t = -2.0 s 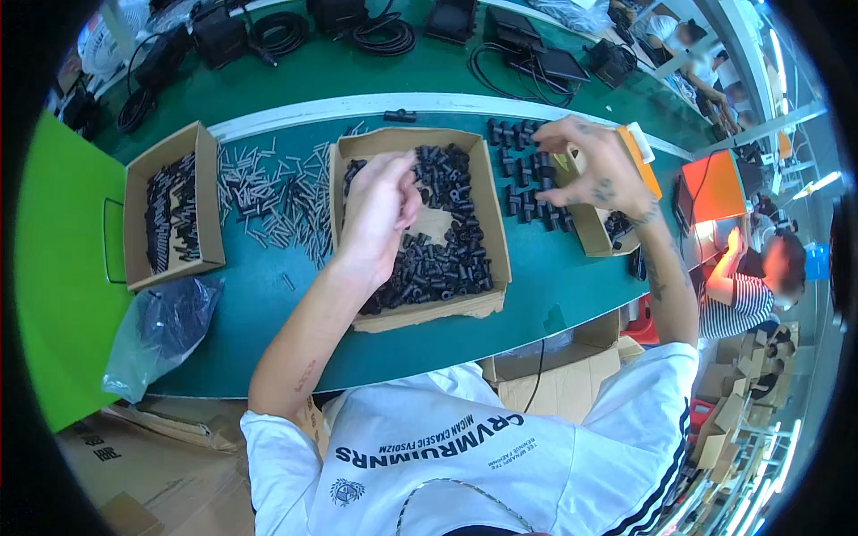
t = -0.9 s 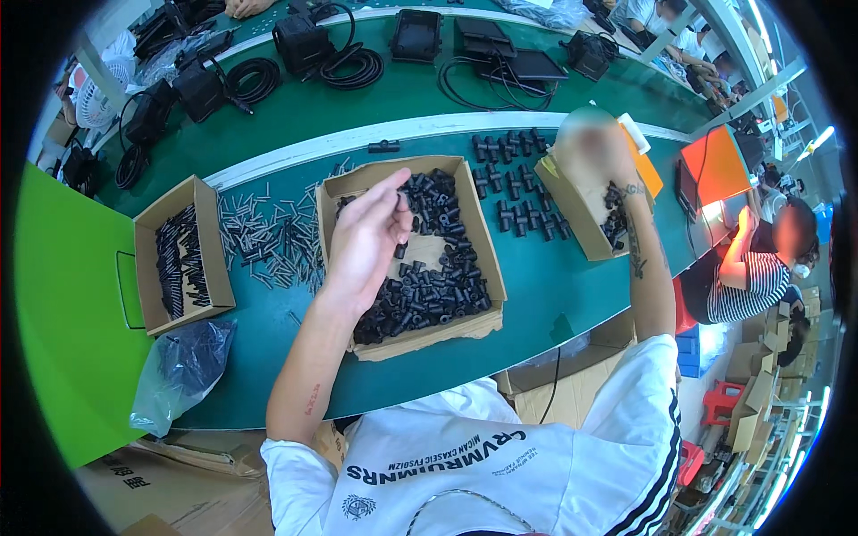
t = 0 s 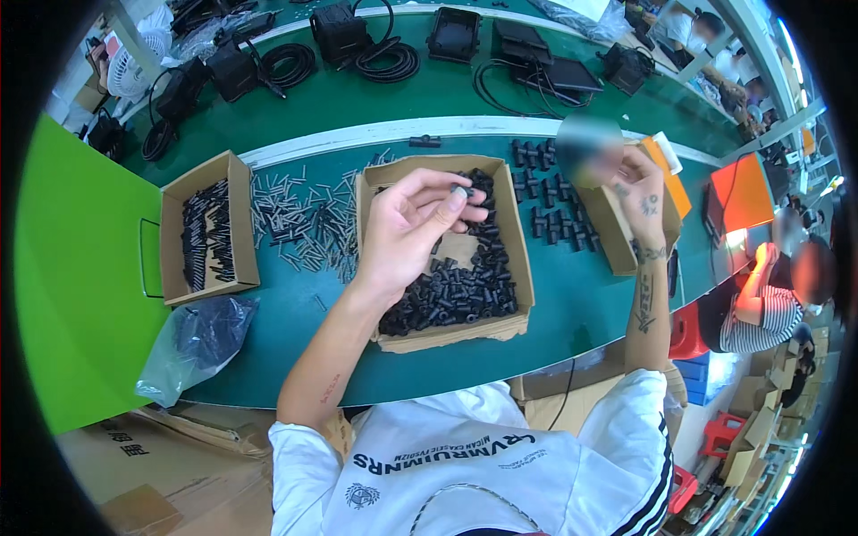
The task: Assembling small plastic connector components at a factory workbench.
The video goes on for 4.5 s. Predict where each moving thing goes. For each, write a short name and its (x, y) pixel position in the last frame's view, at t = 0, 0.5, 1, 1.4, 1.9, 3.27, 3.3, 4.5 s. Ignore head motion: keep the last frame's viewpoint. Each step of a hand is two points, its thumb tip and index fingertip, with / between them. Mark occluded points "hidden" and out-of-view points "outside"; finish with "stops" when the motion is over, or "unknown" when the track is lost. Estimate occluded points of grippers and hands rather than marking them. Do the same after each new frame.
black plastic T-connector: (590, 166) (475, 197) (464, 177) (450, 167) (433, 155) (443, 165) (443, 165) (450, 216)
small black plastic end cap: (465, 193) (451, 193) (440, 179) (427, 171) (412, 163) (419, 168) (419, 168) (448, 191)
small black plastic end cap: hidden hidden hidden hidden hidden (477, 166) (477, 166) (451, 240)
left hand: (461, 195)/(467, 180) (453, 209)/(456, 171) (444, 189)/(442, 168) unknown
right hand: (594, 172)/(600, 154) (485, 214)/(483, 175) (501, 162)/(484, 141) (456, 230)/(441, 208) (432, 238)/(419, 214) (492, 169)/(484, 159) (492, 169)/(484, 159) (451, 267)/(457, 204)

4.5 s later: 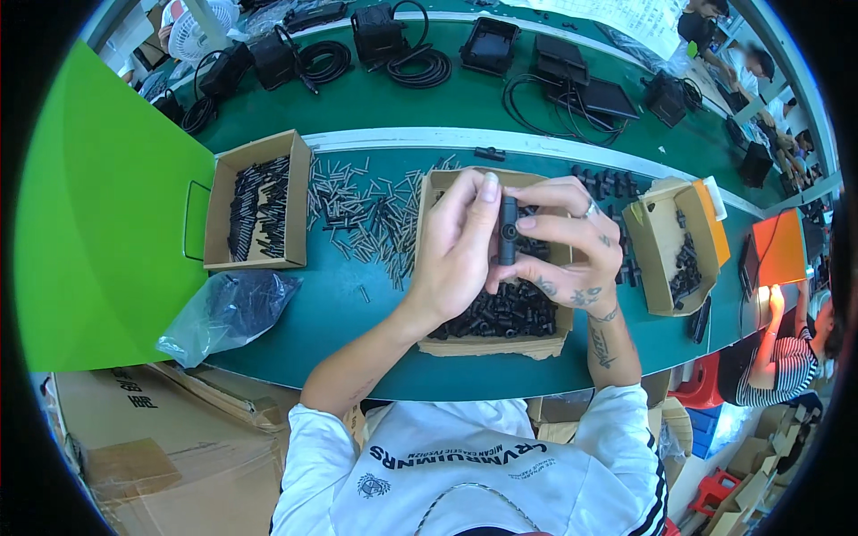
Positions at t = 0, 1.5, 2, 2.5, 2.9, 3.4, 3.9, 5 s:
black plastic T-connector: (508, 230) (577, 249) (572, 249) (572, 249) (572, 249) hidden hidden hidden
small black plastic end cap: (508, 206) (574, 237) (571, 239) (571, 239) (571, 239) hidden hidden hidden
small black plastic end cap: (507, 255) (577, 262) (574, 259) (574, 259) (574, 259) hidden hidden hidden
black plastic T-connector: hidden hidden hidden (676, 219) (681, 224) (522, 233) (545, 150) (553, 165)
left hand: (486, 184)/(507, 202) (493, 255)/(499, 230) (476, 269)/(482, 241) (474, 269)/(473, 249) (476, 253)/(475, 231) (474, 282)/(477, 257) (516, 255)/(536, 219) (507, 219)/(506, 207)
right hand: (500, 279)/(516, 220) (569, 266)/(576, 231) (647, 232)/(655, 222) (672, 225)/(680, 215) (675, 227)/(682, 217) (524, 247)/(521, 223) (545, 175)/(550, 137) (556, 185)/(555, 151)

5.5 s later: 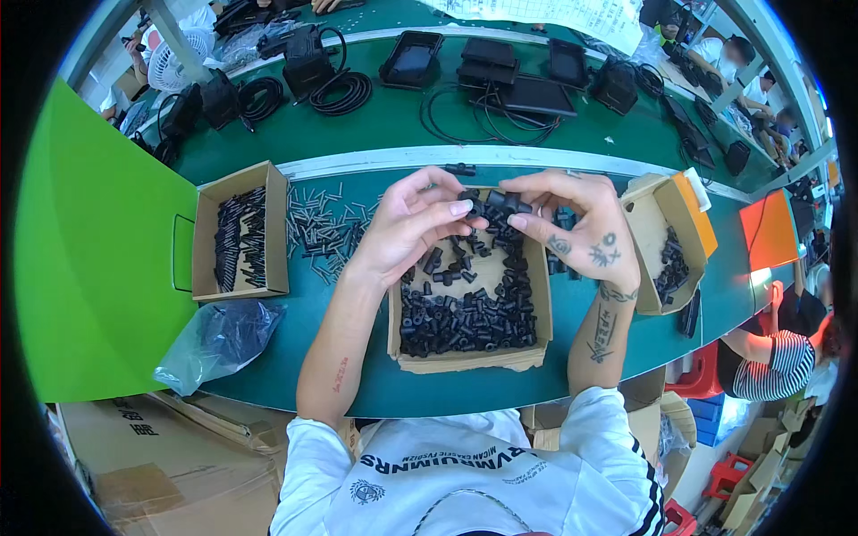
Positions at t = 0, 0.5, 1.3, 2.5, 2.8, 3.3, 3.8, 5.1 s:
black plastic T-connector: (504, 204) (490, 206) (464, 191) (457, 189) (475, 183) (466, 189) (439, 171) (478, 185)
small black plastic end cap: (469, 204) (465, 204) (447, 195) (436, 191) (457, 185) (447, 190) hidden (453, 190)
small black plastic end cap: hidden hidden hidden hidden hidden hidden (434, 221) (521, 177)
left hand: (462, 205)/(461, 192) (466, 219)/(460, 196) (448, 213)/(442, 190) (440, 198)/(441, 186) (460, 198)/(462, 181) (457, 192)/(456, 190) (417, 178)/(447, 175) (462, 199)/(467, 185)
right hand: (517, 218)/(506, 184) (503, 218)/(487, 186) (475, 193)/(464, 176) (470, 203)/(464, 173) (485, 191)/(481, 168) (471, 201)/(476, 179) (442, 233)/(448, 204) (517, 194)/(529, 171)

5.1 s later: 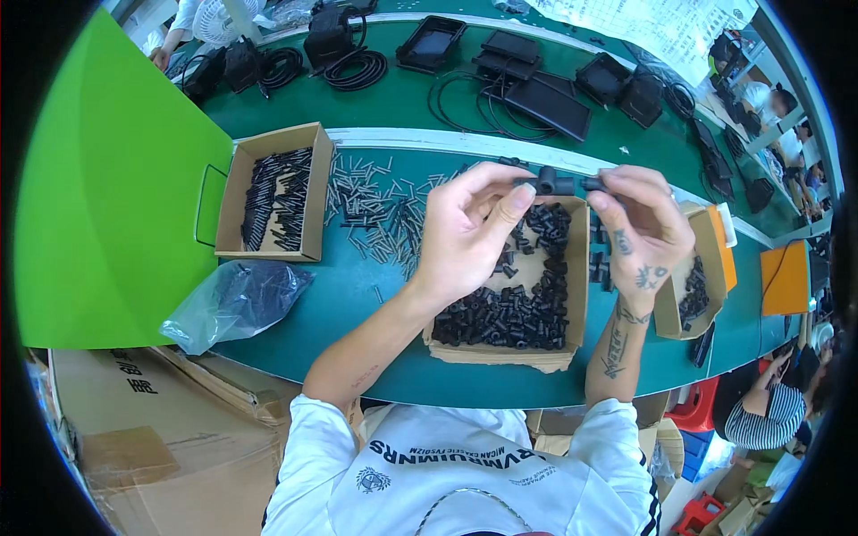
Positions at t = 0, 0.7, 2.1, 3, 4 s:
black plastic T-connector: (550, 184) (549, 194) (543, 279) (648, 367) (592, 384)
small black plastic end cap: (524, 184) (526, 194) (537, 291) (642, 378) (589, 399)
small black plastic end cap: (593, 184) (569, 195) (547, 265) (653, 356) (593, 370)
black plastic device housing: (430, 43) (430, 43) (429, 29) (544, 427) (532, 391)
left hand: (534, 195)/(537, 182) (535, 207)/(529, 187) (414, 42)/(403, 43) (488, 382)/(491, 391) (506, 413)/(506, 362)
right hand: (585, 199)/(601, 180) (564, 215)/(576, 192) (533, 295)/(548, 258) (632, 387)/(662, 357) (590, 417)/(596, 388)

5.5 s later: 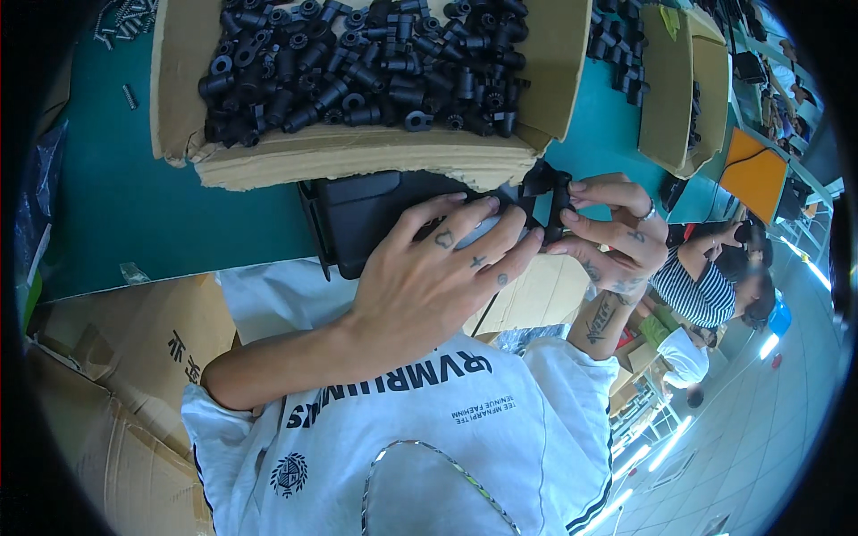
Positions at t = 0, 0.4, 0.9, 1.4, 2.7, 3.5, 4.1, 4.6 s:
black plastic T-connector: (558, 208) (557, 209) (551, 207) (614, 268) hidden hidden hidden hidden
small black plastic end cap: (552, 233) (549, 235) (546, 231) (608, 293) hidden hidden hidden hidden
small black plastic end cap: (562, 184) (563, 186) (591, 215) (617, 245) hidden hidden hidden hidden
black plastic device housing: (416, 218) (413, 215) (414, 202) (505, 272) hidden hidden hidden hidden
black plastic T-connector: (646, 87) (646, 87) (646, 87) (646, 87) (646, 87) (646, 87) (639, 68) (625, 134)
left hand: (484, 271)/(530, 241) (484, 269)/(498, 248) (473, 271)/(489, 246) (361, 140)/(365, 94) (420, 80)/(444, 30) unknown
right hand: (549, 260)/(565, 217) (540, 240)/(556, 219) (550, 246)/(564, 191) (592, 297)/(622, 236) unknown

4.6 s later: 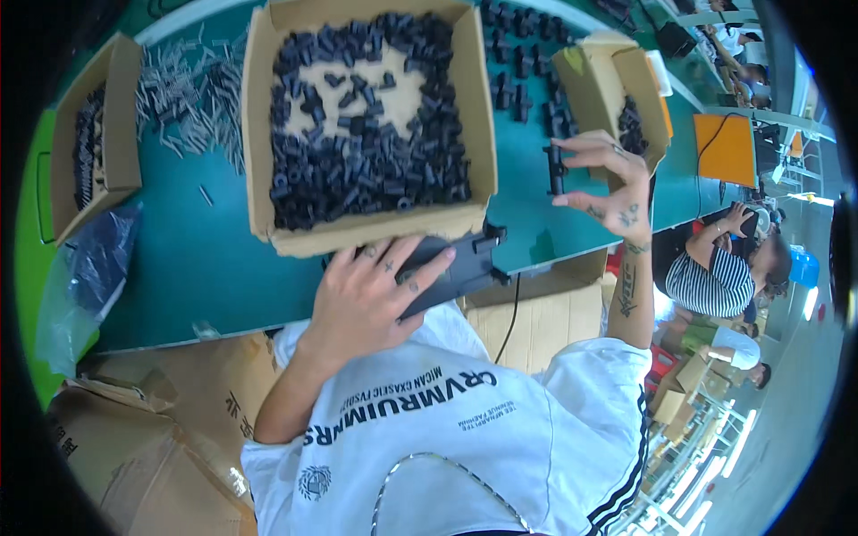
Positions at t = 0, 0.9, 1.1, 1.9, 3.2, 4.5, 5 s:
black plastic device housing: (422, 272) (379, 260) (375, 262) (348, 253) hidden hidden hidden
black plastic T-connector: (555, 170) (502, 251) (503, 254) (506, 271) hidden hidden hidden
black plastic T-connector: hidden hidden hidden hidden hidden (633, 111) outside
small black plastic end cap: hidden hidden hidden hidden hidden (376, 53) outside
left hand: (412, 308)/(453, 258) (417, 313)/(459, 258) (418, 314)/(459, 258) (430, 333)/(448, 290) (390, 158)/(406, 125) (377, 33)/(390, 31) outside
right hand: (562, 212)/(568, 166) (525, 291)/(521, 253) (522, 293)/(523, 256) (520, 307)/(523, 248) outside (617, 114)/(628, 108) outside

